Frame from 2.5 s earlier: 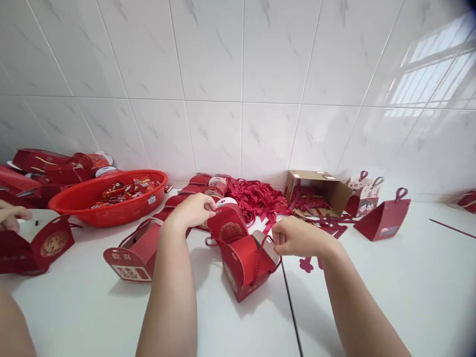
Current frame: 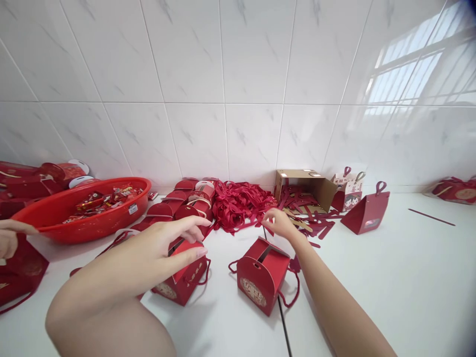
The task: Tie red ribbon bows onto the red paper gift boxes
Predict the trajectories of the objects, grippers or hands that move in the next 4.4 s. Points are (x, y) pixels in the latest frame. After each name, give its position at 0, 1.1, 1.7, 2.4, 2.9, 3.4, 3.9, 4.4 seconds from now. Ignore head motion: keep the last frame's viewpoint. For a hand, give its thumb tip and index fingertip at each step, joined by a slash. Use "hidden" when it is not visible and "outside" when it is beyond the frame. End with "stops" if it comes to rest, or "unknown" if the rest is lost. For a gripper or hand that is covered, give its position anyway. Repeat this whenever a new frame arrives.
small red gift box with cord handles: (263, 276) (264, 271) (256, 259) (250, 262) (250, 264) (249, 265) (250, 265) (255, 272)
red satin ribbon: hidden (366, 231) (314, 238) (306, 247) (301, 257) (299, 256) (298, 257) (290, 255)
small red gift box with cord handles: (181, 275) (170, 269) stops
left hand: (206, 245)/(209, 227) (258, 264)/(251, 261) (246, 243)/(250, 243) (254, 249)/(251, 230) (258, 250)/(261, 242) (251, 243)/(256, 245) (252, 231)/(256, 241) (255, 213)/(258, 205)
right hand: (261, 217)/(263, 219) (355, 180)/(348, 189) (294, 222)/(301, 234) (288, 235)/(302, 252) (283, 247)/(302, 266) (278, 243)/(296, 260) (273, 246)/(277, 252) (276, 215)/(275, 220)

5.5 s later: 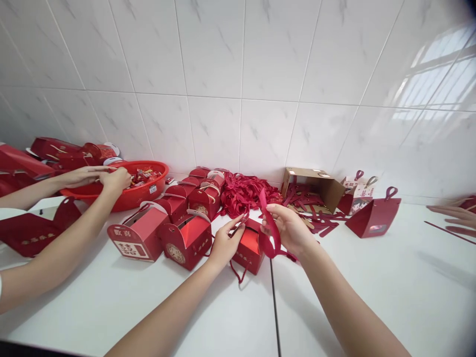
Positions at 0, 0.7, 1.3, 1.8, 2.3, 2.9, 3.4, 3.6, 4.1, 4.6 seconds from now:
small red gift box with cord handles: (249, 248) (252, 256) (255, 260) (252, 256) (259, 279) (254, 280) (251, 279) (253, 280) (259, 281) (258, 285)
red satin ribbon: (271, 230) (268, 248) (265, 248) (270, 248) (278, 264) (275, 268) (269, 265) (270, 266) (262, 263) (249, 259)
left hand: (245, 224)/(246, 216) (240, 224)/(245, 234) (241, 223)/(240, 235) (233, 230)/(229, 236) (248, 247)/(236, 264) (237, 256)/(219, 272) (229, 261)/(212, 275) (231, 261)/(214, 275) (220, 266)/(211, 274) (227, 310)/(233, 315)
right hand: (267, 207)/(268, 212) (250, 228)/(255, 233) (247, 230)/(251, 237) (275, 235)/(277, 239) (278, 265)/(284, 268) (290, 263)/(310, 279) (279, 262)/(296, 276) (279, 263)/(294, 279) (294, 269)/(309, 286) (291, 287)/(300, 313)

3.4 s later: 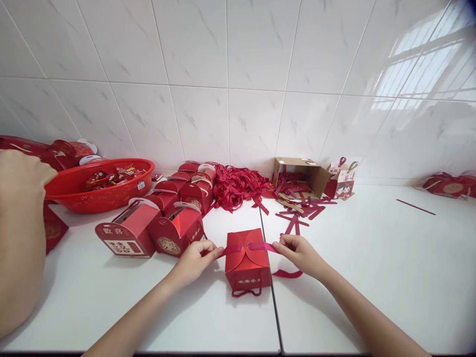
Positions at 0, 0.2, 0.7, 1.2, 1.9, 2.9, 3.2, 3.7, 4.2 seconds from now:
small red gift box with cord handles: (248, 261) (250, 262) (256, 262) (255, 265) (255, 265) (258, 272) (260, 273) (258, 273) (255, 278)
red satin ribbon: (264, 247) (264, 248) (257, 247) (245, 244) (244, 241) (259, 240) (258, 241) (256, 242) (256, 245)
left hand: (226, 247)/(210, 262) (228, 247)/(212, 262) (217, 253)/(209, 263) (227, 290)/(233, 295) (186, 233)/(185, 246) (243, 159)/(243, 172) (243, 158)/(248, 165) (224, 158)/(229, 164) (232, 148)/(236, 156)
right hand: (273, 243)/(289, 254) (273, 244)/(287, 257) (286, 249)/(301, 262) (285, 263)/(293, 285) (315, 229)/(317, 231) (310, 151)/(290, 159) (308, 152)/(288, 157) (305, 159)/(287, 162) (318, 147)/(299, 152)

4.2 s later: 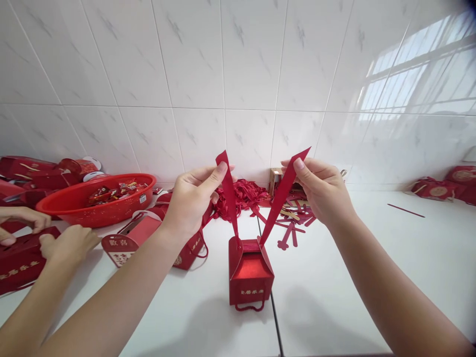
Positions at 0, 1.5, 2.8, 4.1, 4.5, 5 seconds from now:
small red gift box with cord handles: (250, 273) (261, 285) stops
red satin ribbon: (250, 244) (255, 246) (260, 266) (257, 269) (258, 265) (263, 267)
left hand: (228, 164)/(232, 170) (242, 218)/(243, 213) (215, 264)/(214, 265) (249, 266)/(246, 285) (251, 266)/(260, 277) (251, 273)/(265, 272)
right hand: (295, 161)/(282, 165) (275, 224)/(256, 227) (317, 254)/(310, 248) (285, 251)/(284, 262) (253, 271)/(253, 275) (267, 277)/(271, 278)

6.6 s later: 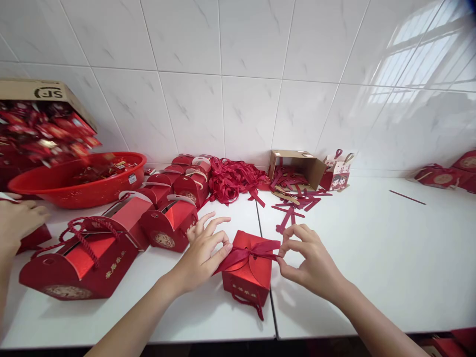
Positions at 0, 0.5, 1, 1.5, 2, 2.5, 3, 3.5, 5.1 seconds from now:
small red gift box with cord handles: (248, 269) (250, 271) (364, 194) (364, 194) (364, 194) (364, 194) (364, 194) (364, 194) hidden
red satin ribbon: (250, 253) (251, 257) (369, 183) (369, 183) (369, 183) (369, 183) (369, 183) (369, 183) hidden
small red gift box with cord handles: (170, 226) (170, 226) (173, 226) (214, 247) (225, 255) (224, 256) (224, 270) stops
red satin ribbon: hidden hidden hidden (255, 197) (250, 206) (253, 254) (282, 316) (274, 299) (272, 283)
left hand: (230, 244)/(226, 255) (228, 252)/(231, 258) (177, 224)/(141, 203) (206, 249)/(207, 224) (217, 264)/(221, 228) (216, 263)/(221, 228) (208, 267)/(223, 248) (220, 255)/(233, 254) (212, 241)/(211, 232)
right hand: (282, 258)/(281, 261) (258, 316)/(261, 243) (350, 244)/(397, 227) (284, 222)/(271, 214) (258, 237)/(258, 238) (280, 333)/(272, 334) (403, 306)/(399, 292) (251, 259)/(247, 244) (337, 270)/(300, 262)

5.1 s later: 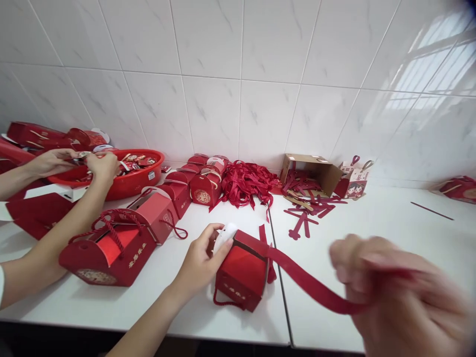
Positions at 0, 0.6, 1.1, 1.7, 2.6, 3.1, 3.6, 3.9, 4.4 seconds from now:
small red gift box with cord handles: (242, 272) (251, 281) (251, 280) (253, 281) (260, 278) stops
red satin ribbon: (309, 284) (250, 281) (239, 273) (262, 252) (264, 261) (267, 261) (260, 256) (264, 255) (251, 251)
left hand: (231, 239)/(229, 231) (228, 249)/(226, 253) (224, 242)/(221, 258) (234, 241)/(235, 255) (234, 251)/(211, 263) (226, 260)/(216, 266) unknown
right hand: (375, 277)/(331, 266) (226, 245)/(233, 242) (236, 238)/(238, 227) (274, 255)/(284, 252) (289, 257)/(319, 266) (312, 265)/(332, 278) (290, 287)/(284, 300) (310, 259)/(300, 255) (321, 241)/(322, 239)

